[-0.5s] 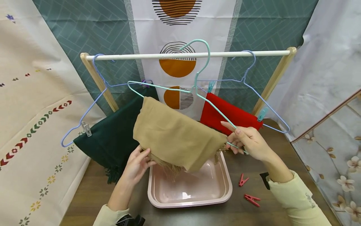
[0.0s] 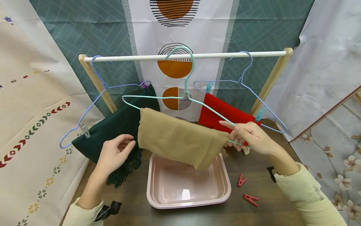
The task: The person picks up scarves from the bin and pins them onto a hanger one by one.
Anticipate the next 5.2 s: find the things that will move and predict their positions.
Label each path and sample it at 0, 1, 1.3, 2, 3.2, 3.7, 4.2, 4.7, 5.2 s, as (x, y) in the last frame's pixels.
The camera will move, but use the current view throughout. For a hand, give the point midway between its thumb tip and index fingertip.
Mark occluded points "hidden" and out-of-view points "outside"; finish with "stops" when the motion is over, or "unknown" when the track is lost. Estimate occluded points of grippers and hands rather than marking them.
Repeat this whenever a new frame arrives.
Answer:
tan fringed scarf: (180, 139) (181, 151) (181, 152) (183, 152) (184, 154) (184, 155) (186, 157) (183, 151) (181, 150)
mint green wire hanger: (187, 98) (181, 108) (182, 108) (183, 105) (184, 111) (187, 112) (189, 112) (186, 107) (181, 103)
left hand: (133, 142) (166, 132) (166, 132) (165, 131) (136, 130) (137, 131) (138, 132) (135, 131) (131, 130)
right hand: (230, 135) (226, 134) (231, 134) (232, 131) (234, 134) (226, 131) (231, 123) (246, 131) (245, 155)

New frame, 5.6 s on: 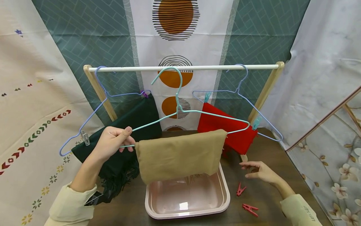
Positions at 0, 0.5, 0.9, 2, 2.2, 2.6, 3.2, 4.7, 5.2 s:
tan fringed scarf: (180, 156) (181, 158) (180, 157) (180, 159) (180, 159) (180, 160) (181, 160) (187, 163) (187, 163)
mint green wire hanger: (180, 111) (181, 112) (180, 111) (182, 113) (181, 114) (182, 114) (185, 114) (196, 115) (197, 114)
red clothespin: (240, 190) (240, 190) (241, 189) (241, 176) (241, 172) (241, 167) (229, 157) (162, 142) (158, 145)
left hand: (130, 137) (131, 137) (131, 137) (131, 138) (131, 138) (131, 138) (134, 139) (138, 143) (143, 144)
right hand: (241, 170) (242, 180) (240, 185) (240, 175) (241, 171) (243, 166) (232, 157) (163, 143) (155, 143)

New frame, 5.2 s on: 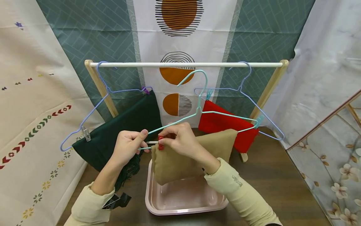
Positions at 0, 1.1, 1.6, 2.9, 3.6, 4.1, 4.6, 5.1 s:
tan fringed scarf: (189, 161) (191, 160) (188, 156) (185, 156) (183, 155) (183, 152) (182, 147) (180, 144)
mint green wire hanger: (199, 112) (201, 113) (193, 109) (188, 109) (186, 106) (185, 102) (184, 95) (184, 94)
red clothespin: (161, 143) (161, 139) (155, 137) (150, 137) (146, 133) (144, 129) (144, 122) (145, 120)
red clothespin: (250, 207) (250, 207) (250, 207) (250, 207) (250, 207) (247, 195) (244, 182) (241, 166)
left hand: (145, 141) (146, 141) (140, 139) (134, 138) (129, 136) (127, 131) (126, 124) (127, 121)
right hand: (156, 140) (176, 139) (198, 146) (234, 169) (245, 207) unknown

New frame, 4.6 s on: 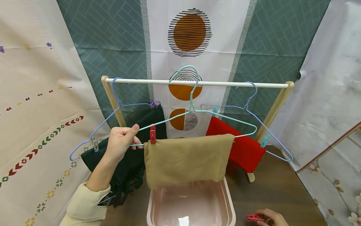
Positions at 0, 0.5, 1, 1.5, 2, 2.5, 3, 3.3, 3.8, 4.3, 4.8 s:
tan fringed scarf: (188, 160) (186, 157) (186, 159) (186, 161) (186, 164) (186, 164) (185, 167) (186, 169) (194, 169) (202, 149) (195, 144)
mint green wire hanger: (192, 110) (192, 109) (193, 110) (195, 113) (197, 115) (194, 114) (194, 118) (196, 119) (199, 116) (203, 103) (193, 103)
red clothespin: (153, 134) (153, 132) (154, 133) (155, 135) (155, 135) (153, 136) (153, 139) (154, 140) (161, 133) (178, 113) (176, 111)
red clothespin: (251, 201) (248, 184) (242, 151) (234, 139) (228, 139) (229, 140) (230, 145) (230, 149) (239, 154) (232, 141) (216, 135)
left hand: (136, 135) (136, 132) (137, 133) (138, 134) (137, 135) (136, 135) (136, 136) (137, 137) (143, 125) (129, 149) (115, 162)

